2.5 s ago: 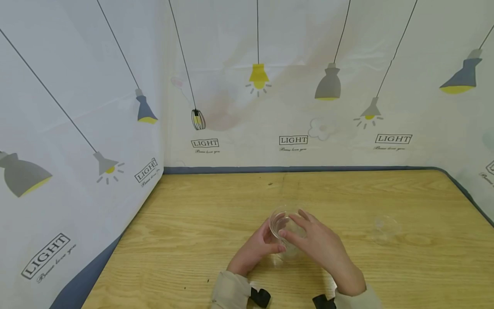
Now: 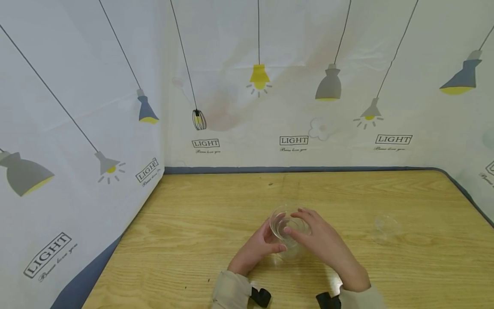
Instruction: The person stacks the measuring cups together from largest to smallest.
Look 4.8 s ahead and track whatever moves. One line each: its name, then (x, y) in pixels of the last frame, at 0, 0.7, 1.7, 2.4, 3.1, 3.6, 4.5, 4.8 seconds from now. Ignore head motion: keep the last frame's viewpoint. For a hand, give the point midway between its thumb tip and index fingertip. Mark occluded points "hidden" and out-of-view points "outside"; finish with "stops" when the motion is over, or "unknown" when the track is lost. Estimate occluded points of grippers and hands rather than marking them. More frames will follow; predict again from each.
small clear plastic measuring cup: (387, 227) (387, 227) (387, 227) (387, 227) (387, 227) (387, 227) (387, 227) (375, 224)
right hand: (286, 218) (292, 215) (306, 206) (332, 199) (360, 199) (367, 203) (366, 209) (363, 208)

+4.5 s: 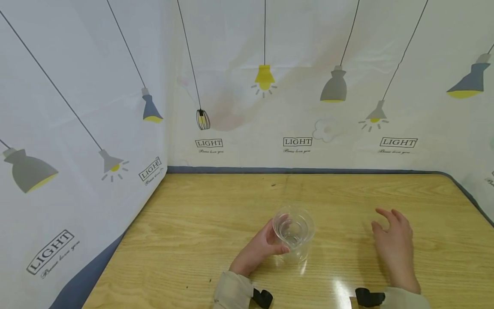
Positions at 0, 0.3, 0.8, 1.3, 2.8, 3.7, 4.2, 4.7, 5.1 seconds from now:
small clear plastic measuring cup: (384, 227) (380, 227) (376, 227) (375, 226) (367, 225) (362, 225) stops
right hand: (370, 212) (367, 211) (364, 211) (368, 208) (357, 214) (353, 214) stops

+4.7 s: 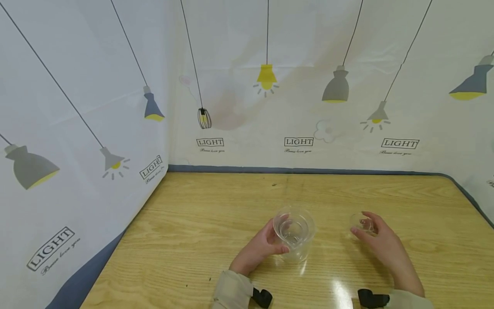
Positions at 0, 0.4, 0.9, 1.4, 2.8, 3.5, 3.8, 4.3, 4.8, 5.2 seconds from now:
small clear plastic measuring cup: (362, 226) (361, 226) (361, 225) (360, 225) (357, 225) (358, 224) (358, 223) (358, 221) (356, 219) (352, 219)
right hand: (352, 214) (352, 214) (352, 213) (351, 213) (348, 214) (351, 212) (350, 211) (350, 209) (348, 208) (342, 209)

